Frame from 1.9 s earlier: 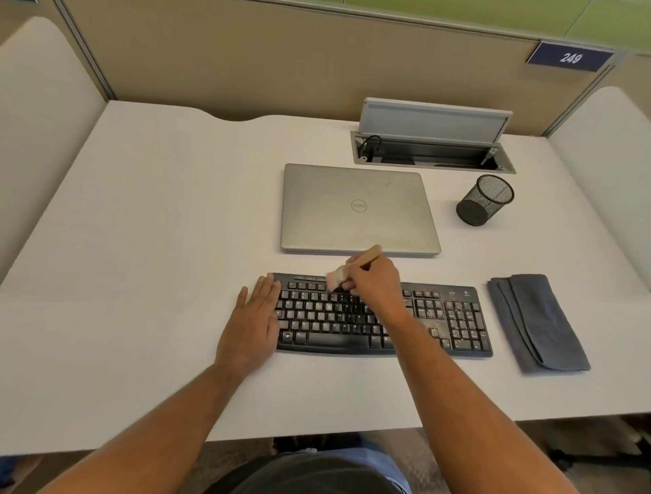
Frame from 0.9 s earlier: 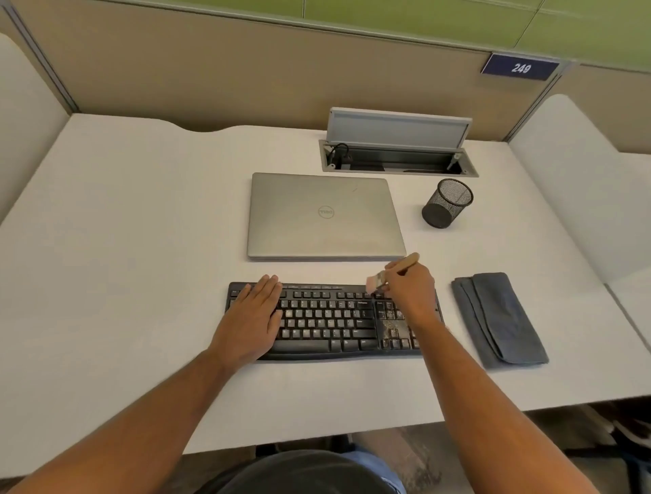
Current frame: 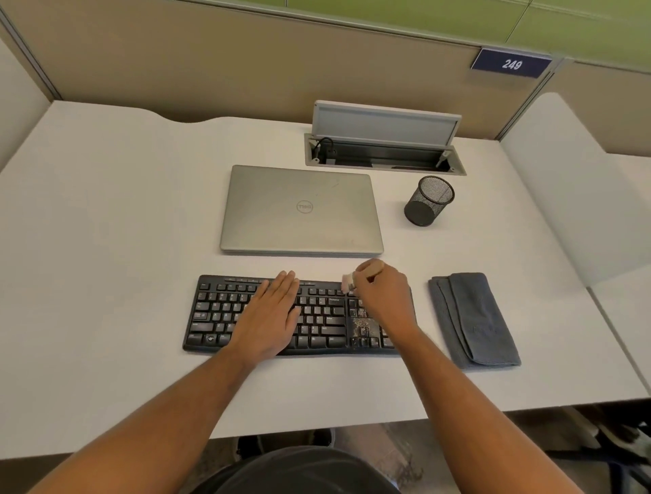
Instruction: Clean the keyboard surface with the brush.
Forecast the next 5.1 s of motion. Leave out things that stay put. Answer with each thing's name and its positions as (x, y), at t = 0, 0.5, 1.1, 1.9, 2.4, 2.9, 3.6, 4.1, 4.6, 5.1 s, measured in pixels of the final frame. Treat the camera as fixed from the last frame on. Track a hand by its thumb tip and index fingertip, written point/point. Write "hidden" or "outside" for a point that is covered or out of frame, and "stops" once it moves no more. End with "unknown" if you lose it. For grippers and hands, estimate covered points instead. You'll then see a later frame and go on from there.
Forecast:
small wooden-handled brush: (360, 276) (362, 351) (361, 275) (378, 268) (379, 266) (372, 266) (370, 266) (367, 276) (366, 272) (358, 278)
left hand: (297, 306)/(296, 276) (297, 307)/(294, 276) (292, 306)/(290, 277) (329, 309)/(322, 278) stops
right hand: (364, 278)/(355, 286) (356, 345)/(355, 354) (366, 273)/(354, 279) (377, 265)/(373, 269) (383, 259)/(382, 275) (366, 270)/(367, 270) (373, 263)/(372, 272) (375, 266)/(373, 293) (371, 267)/(365, 290) (361, 279)/(363, 295)

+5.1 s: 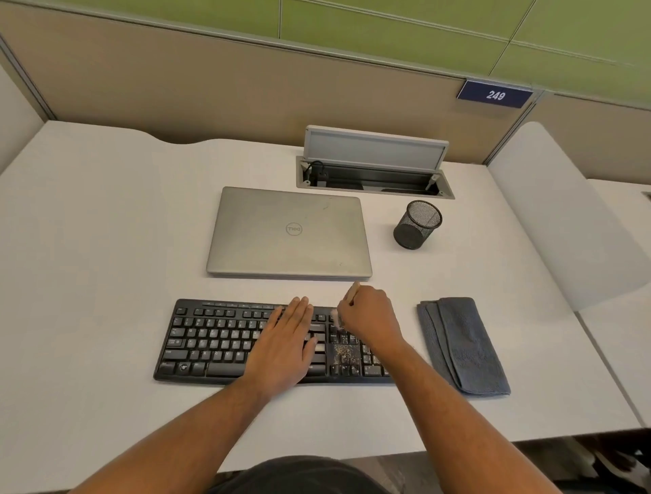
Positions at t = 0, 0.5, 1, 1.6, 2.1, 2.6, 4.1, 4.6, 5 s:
small wooden-handled brush: (345, 304) (357, 288) (357, 303) (358, 305) (341, 295) (357, 297) (349, 305) (346, 299) (344, 310)
right hand: (348, 305)/(350, 321) (359, 284)/(358, 302) (362, 304)/(362, 322) (357, 297)/(360, 314) (345, 290)/(344, 311) (357, 294)/(363, 300) (353, 307)/(352, 322) (349, 296)/(348, 316) (348, 302)/(349, 324)

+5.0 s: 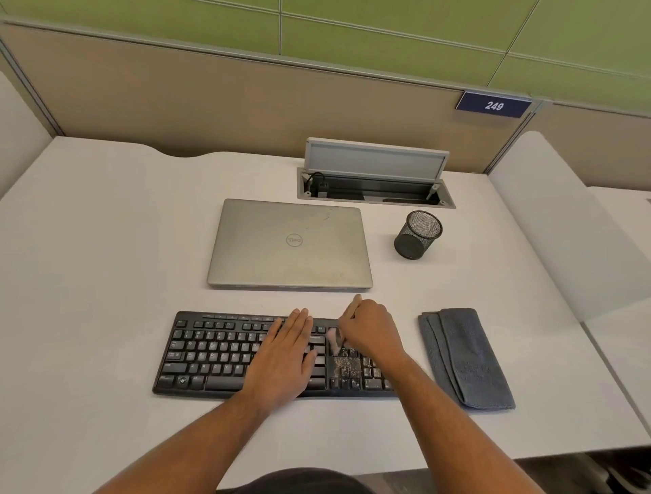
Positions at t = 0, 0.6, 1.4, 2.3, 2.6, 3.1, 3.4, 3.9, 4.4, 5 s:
small wooden-handled brush: (344, 322) (350, 308) (346, 324) (338, 321) (353, 319) (363, 316) (381, 314) (393, 312) (399, 313) (392, 306)
right hand: (348, 314)/(349, 337) (353, 303)/(350, 328) (350, 319)/(348, 336) (333, 323)/(332, 324) (346, 319)/(344, 323) (359, 318)/(358, 322) (380, 312)/(385, 324) (400, 300)/(397, 325) (406, 307)/(405, 328) (393, 300)/(388, 313)

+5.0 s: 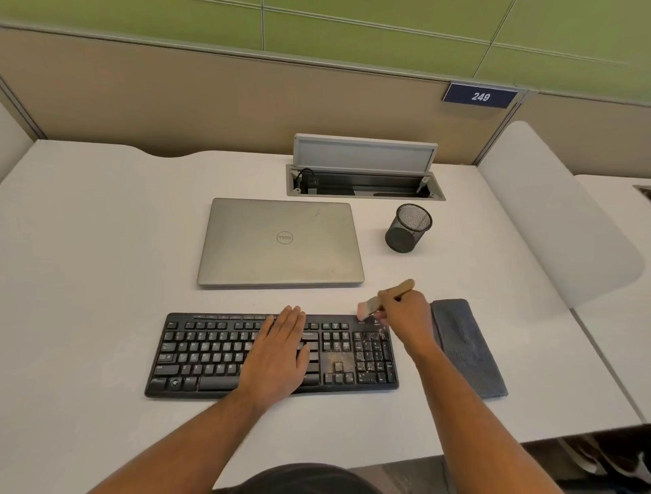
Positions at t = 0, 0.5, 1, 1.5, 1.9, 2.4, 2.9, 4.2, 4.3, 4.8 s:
small wooden-handled brush: (384, 299) (399, 304) (394, 312) (408, 315) (420, 315) (387, 310) (367, 319) (354, 328) (352, 316) (350, 329)
right hand: (384, 294)/(380, 307) (400, 301)/(395, 313) (395, 309)/(387, 319) (409, 313)/(401, 325) (423, 312)/(416, 331) (391, 303)/(382, 312) (371, 310)/(363, 333) (360, 321)/(356, 340) (353, 314)/(347, 327) (357, 326)/(355, 339)

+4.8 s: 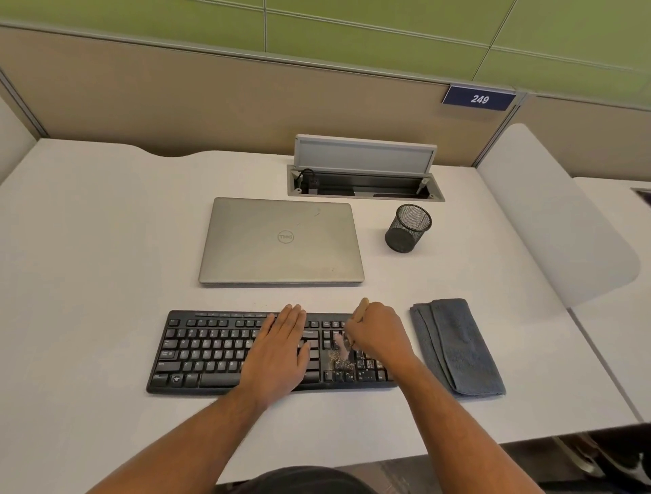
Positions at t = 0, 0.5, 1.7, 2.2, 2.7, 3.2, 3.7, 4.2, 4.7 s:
small wooden-handled brush: (350, 327) (344, 311) (342, 318) (357, 325) (354, 327) (341, 334) (327, 330) (332, 311) (329, 330)
right hand: (357, 323)/(354, 336) (345, 309)/(342, 325) (337, 317)/(338, 322) (364, 319)/(361, 339) (357, 323)/(353, 338) (348, 324)/(349, 344) (321, 330)/(319, 333) (333, 308)/(328, 319) (326, 332)/(321, 335)

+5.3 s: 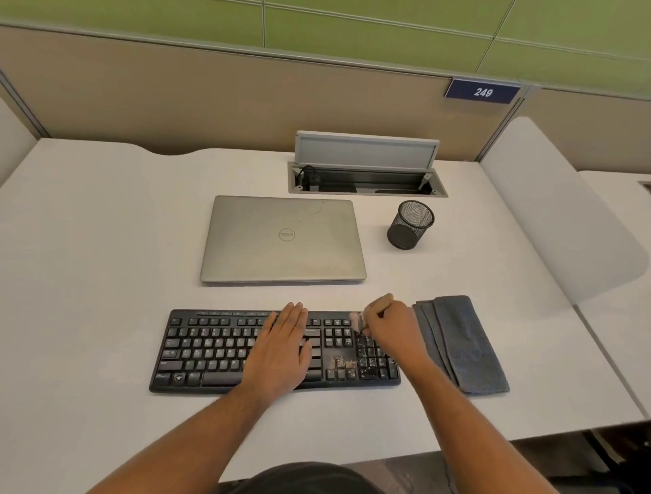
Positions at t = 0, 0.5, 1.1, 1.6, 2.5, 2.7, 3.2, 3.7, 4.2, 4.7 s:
small wooden-handled brush: (369, 313) (369, 339) (357, 336) (345, 336) (360, 324) (361, 350) (358, 349) (346, 346) (341, 353) (354, 355)
right hand: (377, 300)/(368, 328) (370, 331)/(369, 348) (359, 332)/(356, 347) (347, 329)/(344, 349) (361, 323)/(357, 339) (364, 345)/(362, 363) (359, 347)/(358, 366) (345, 339)/(343, 354) (345, 345)/(349, 370) (352, 351)/(356, 359)

